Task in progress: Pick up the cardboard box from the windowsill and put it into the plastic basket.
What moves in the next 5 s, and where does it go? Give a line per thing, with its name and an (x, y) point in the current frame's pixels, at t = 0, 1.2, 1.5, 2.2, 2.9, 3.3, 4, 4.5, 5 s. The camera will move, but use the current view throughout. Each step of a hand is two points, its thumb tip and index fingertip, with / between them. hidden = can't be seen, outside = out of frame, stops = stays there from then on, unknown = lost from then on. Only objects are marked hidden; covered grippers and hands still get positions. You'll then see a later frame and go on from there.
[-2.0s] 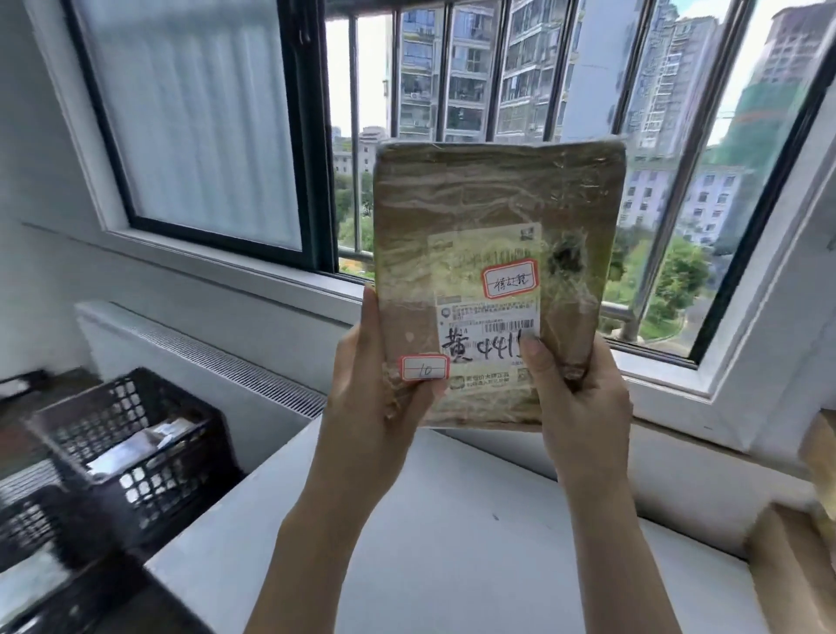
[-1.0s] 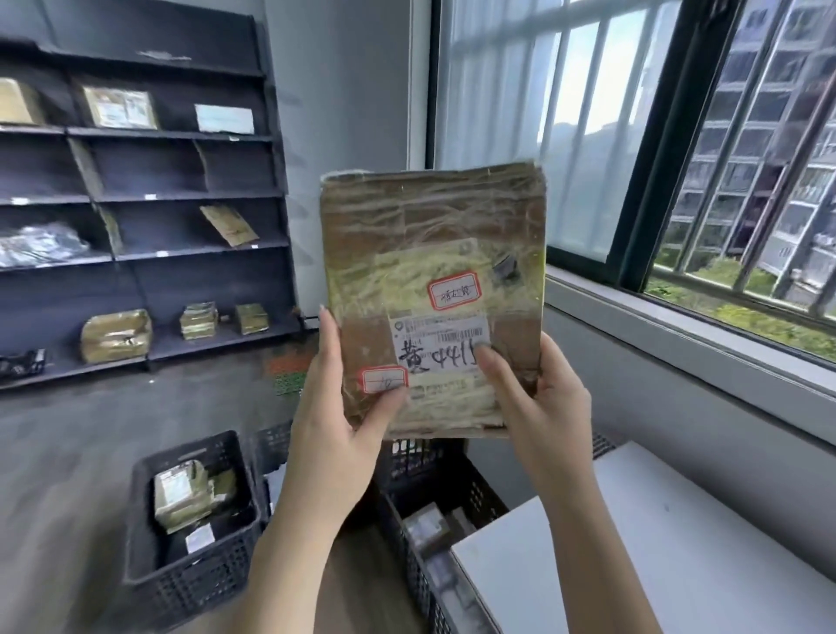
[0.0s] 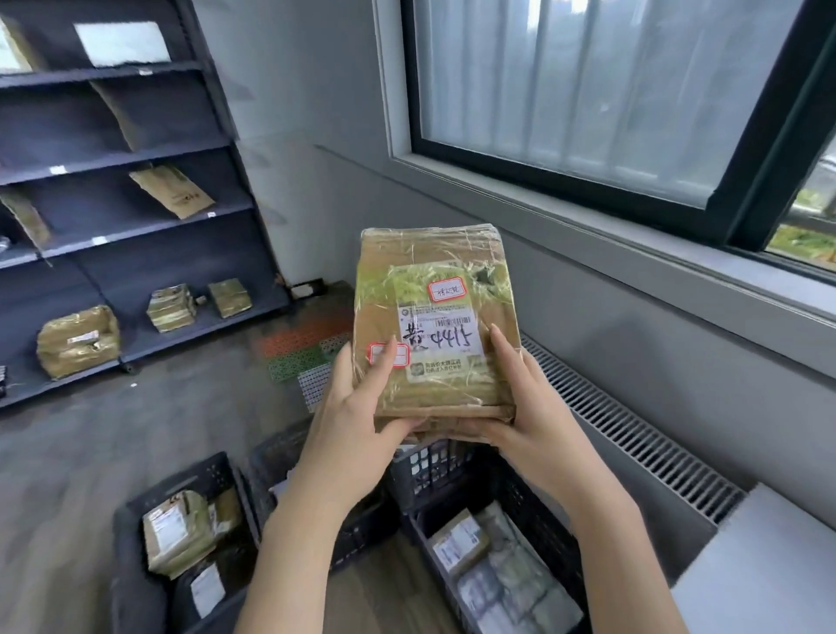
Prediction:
flat taped cardboard box with handwritten label: (435, 327) (392, 354) (400, 396) (407, 431) (408, 433) (414, 435) (414, 435) (414, 435) hidden
left hand: (420, 414)/(393, 326) (389, 369)/(379, 352) (405, 403)/(385, 386) (397, 447)/(394, 430) (414, 450)/(404, 411) (412, 449)/(412, 424) (398, 370)/(405, 343) (463, 260)/(475, 216) (785, 523)/(811, 417)
right hand: (467, 418)/(489, 320) (412, 376)/(411, 338) (438, 407)/(422, 378) (432, 424)/(429, 416) (429, 437)/(442, 405) (437, 432)/(446, 411) (442, 383)/(458, 357) (489, 305)/(525, 246) (795, 626)/outside

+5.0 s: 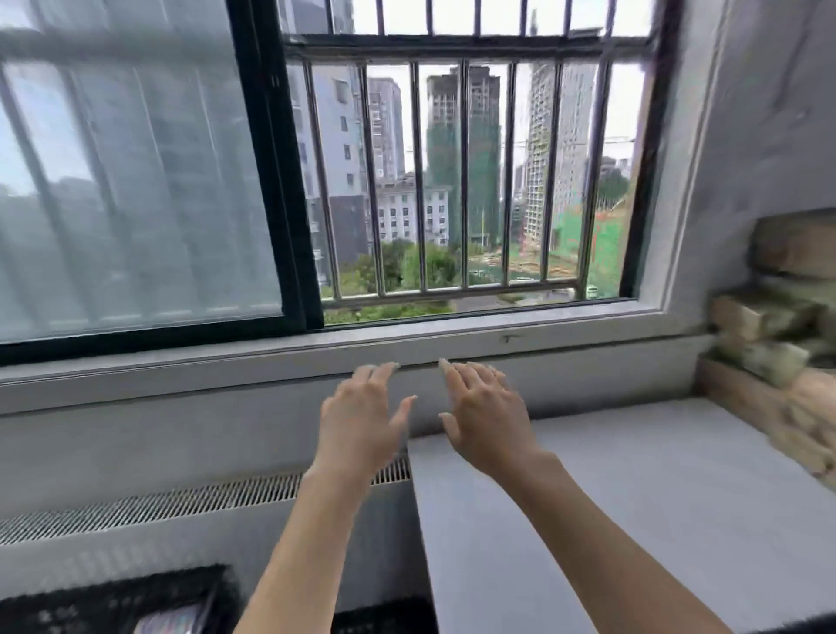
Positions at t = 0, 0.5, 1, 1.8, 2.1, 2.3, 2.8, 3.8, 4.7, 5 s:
left hand: (413, 389)/(394, 355) (662, 388)/(630, 357) (736, 365)/(710, 345) outside/(801, 353) outside outside outside outside outside outside
right hand: (442, 432)/(445, 370) (694, 428)/(688, 380) (768, 386)/(763, 356) outside outside outside outside outside outside outside

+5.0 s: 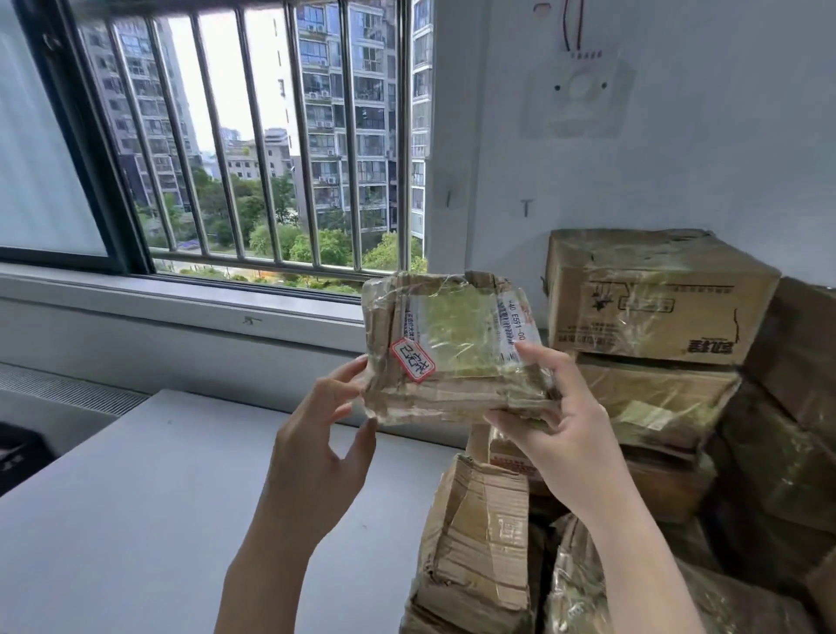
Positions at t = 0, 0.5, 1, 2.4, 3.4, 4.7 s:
small box wrapped in yellowish tape: (455, 346) (146, 476) outside outside outside outside
left hand: (381, 413)/(365, 393) (93, 596)/(35, 476) unknown
right hand: (481, 416)/(506, 347) (242, 463)/(141, 435) outside outside outside outside

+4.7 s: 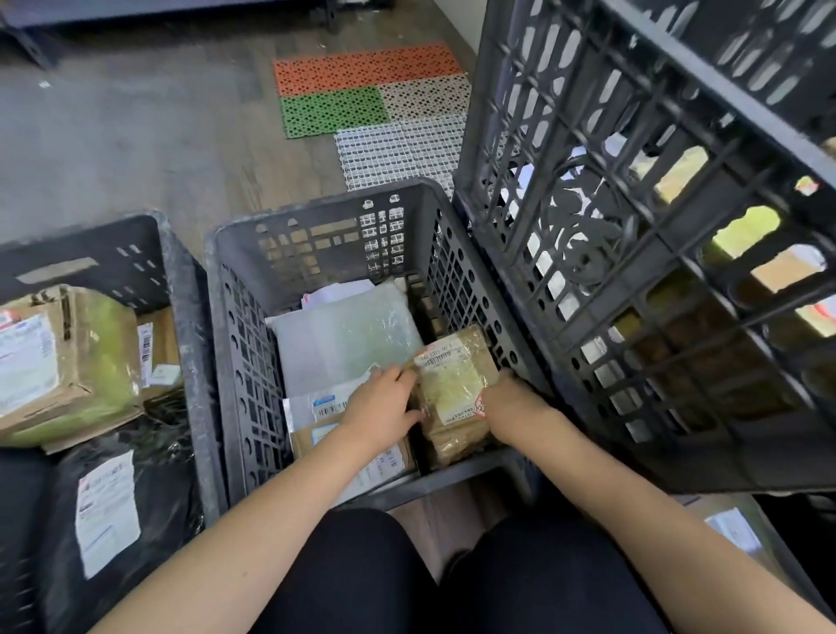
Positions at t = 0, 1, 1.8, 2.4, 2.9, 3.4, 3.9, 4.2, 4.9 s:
small box wrapped in yellowish tape: (455, 391) (458, 399) (462, 394) (469, 400) (469, 400) (469, 400) (469, 400) (469, 400) hidden
left hand: (425, 411)/(417, 373) (440, 434)/(444, 382) (434, 394)/(440, 347) unknown
right hand: (499, 405)/(495, 395) (482, 417)/(462, 370) (503, 396)/(488, 355) unknown

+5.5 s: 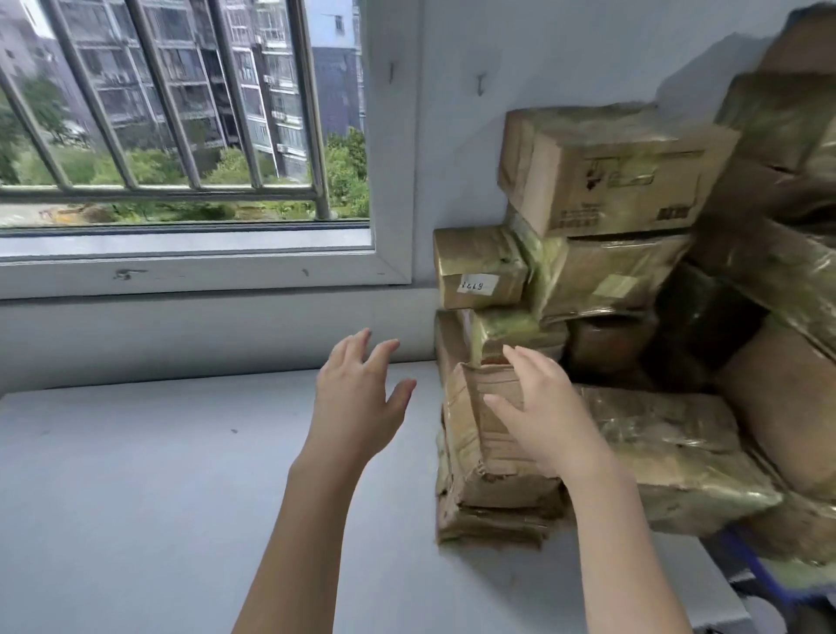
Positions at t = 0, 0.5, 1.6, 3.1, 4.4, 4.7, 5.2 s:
corrugated cardboard box with white label and blue sticker: (503, 434) (470, 447) (363, 304) (319, 200) outside hidden hidden
left hand: (412, 370)/(395, 328) (487, 398)/(444, 391) (321, 315)/(330, 272) (291, 282)/(235, 211) unknown
right hand: (486, 387)/(504, 336) (533, 405)/(529, 373) (427, 313)/(439, 208) (343, 291)/(380, 171) outside unknown

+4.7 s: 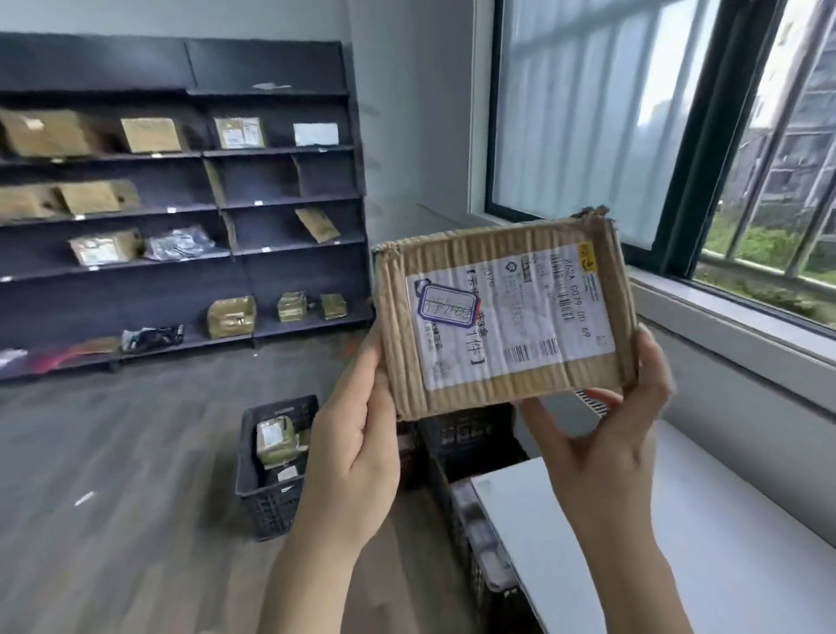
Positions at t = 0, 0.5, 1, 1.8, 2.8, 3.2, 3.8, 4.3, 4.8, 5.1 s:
corrugated cardboard box with white label and blue sticker: (504, 315) (428, 265) (392, 267) (455, 264) (474, 327) (483, 361) stops
left hand: (384, 367)/(396, 315) (393, 301)/(366, 260) (373, 295)/(360, 261) (434, 272)/(435, 261) (459, 330)/(467, 318) (466, 360)/(477, 356) (468, 367)/(480, 357) (466, 373)/(481, 367) (459, 374)/(476, 367) (463, 367)/(480, 362)
right hand: (526, 393)/(624, 330) (441, 316)/(484, 266) (405, 297)/(422, 255) (465, 284)/(478, 259) (466, 337)/(491, 327) (476, 370)/(499, 368) (465, 387)/(486, 386) (482, 382)/(496, 374) (468, 383)/(484, 374) (472, 379)/(487, 370)

